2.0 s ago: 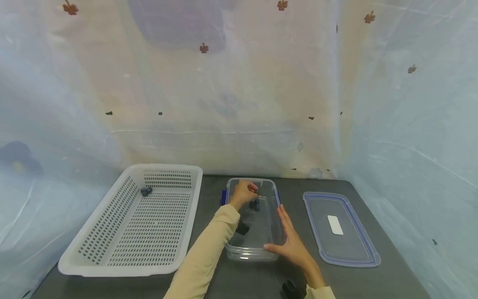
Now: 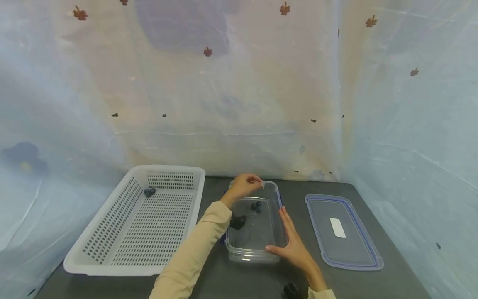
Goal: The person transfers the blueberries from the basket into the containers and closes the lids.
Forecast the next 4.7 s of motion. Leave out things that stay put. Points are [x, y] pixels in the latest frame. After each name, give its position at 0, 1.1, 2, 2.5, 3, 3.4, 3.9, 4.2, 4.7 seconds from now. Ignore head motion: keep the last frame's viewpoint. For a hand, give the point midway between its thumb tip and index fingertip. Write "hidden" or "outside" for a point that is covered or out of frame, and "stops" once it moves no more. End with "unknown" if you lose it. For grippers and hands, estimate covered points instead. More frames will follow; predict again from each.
blueberry: [148, 194] hidden hidden hidden hidden [154, 193] [161, 181] [168, 176] [193, 168]
left hand: [259, 184] [194, 157] [148, 188] [146, 195] [147, 201] [148, 198] [158, 183] [164, 178] [190, 169]

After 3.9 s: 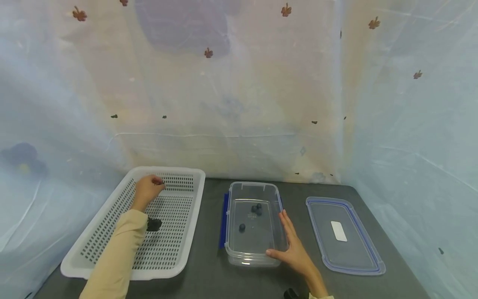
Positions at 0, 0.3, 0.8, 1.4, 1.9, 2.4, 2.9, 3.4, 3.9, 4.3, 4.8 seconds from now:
blueberry: [161, 183] [168, 178] [192, 170] [232, 173] [257, 179] [266, 191] [263, 202] [262, 207] [269, 213] stops
left hand: [158, 184] [164, 179] [190, 171] [230, 175] [255, 181] [264, 192] [259, 203] [258, 207] [261, 200] [266, 191] [265, 176]

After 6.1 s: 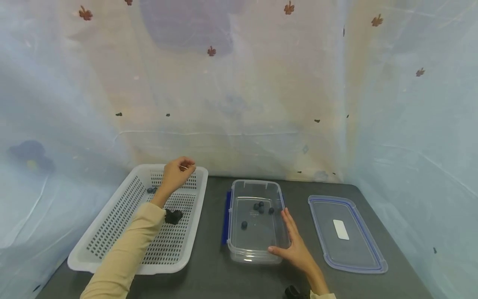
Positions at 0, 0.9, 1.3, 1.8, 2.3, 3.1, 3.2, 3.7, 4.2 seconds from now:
blueberry: [155, 189] hidden hidden hidden [159, 194] [173, 171] [176, 169] [194, 164] [219, 170]
left hand: [190, 166] [155, 187] [155, 194] [153, 195] [153, 197] [168, 170] [171, 168] [190, 165] [216, 170]

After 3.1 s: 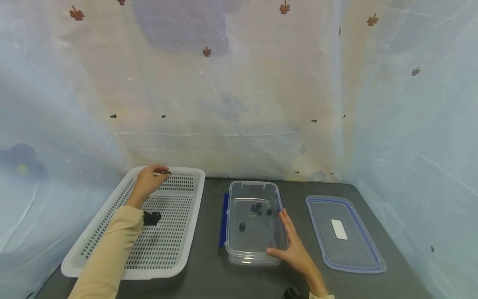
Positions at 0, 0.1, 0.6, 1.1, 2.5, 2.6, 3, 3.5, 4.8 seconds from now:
blueberry: [169, 173] [172, 171] [191, 166] [216, 171] [264, 193] [263, 196] [260, 205] stops
left hand: [164, 172] [167, 170] [187, 167] [213, 172] [260, 194] [260, 197] [257, 205] [256, 202] [204, 161]

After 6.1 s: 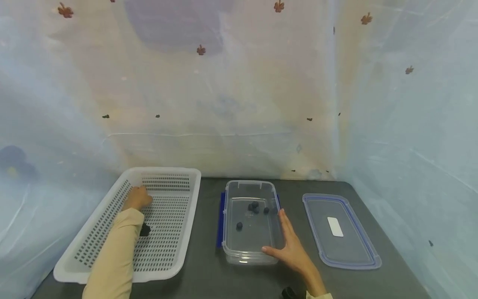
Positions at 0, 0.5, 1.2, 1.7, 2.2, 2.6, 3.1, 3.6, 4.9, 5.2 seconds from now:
blueberry: hidden hidden [144, 196] [159, 181] [187, 169] [215, 168] [242, 170] [256, 182] [249, 207] [250, 208]
left hand: [141, 197] [142, 203] [139, 200] [156, 182] [183, 170] [211, 168] [239, 171] [253, 182] [245, 209] [246, 212]

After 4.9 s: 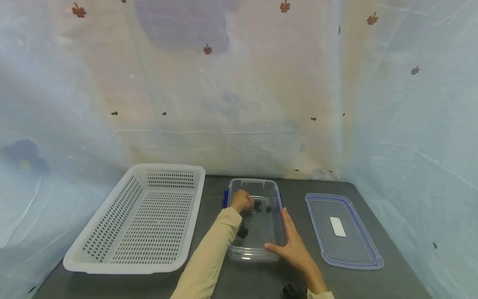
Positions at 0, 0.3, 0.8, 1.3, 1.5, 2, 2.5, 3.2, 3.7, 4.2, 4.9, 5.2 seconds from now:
clear lid with blue rim: [342, 229] [342, 229] [342, 229] [342, 229] [342, 229] [342, 229] [342, 229] [342, 230] [345, 226] [347, 216] [313, 198] [294, 193]
left hand: [248, 207] [249, 210] [252, 206] [266, 184] [278, 179] [310, 199] [314, 223] [316, 233] [316, 230] [316, 219] [279, 200] [261, 193]
right hand: [272, 227] [272, 227] [273, 227] [292, 218] [313, 211] [354, 208] [362, 229] [368, 238] [373, 237] [374, 226] [343, 208] [321, 203]

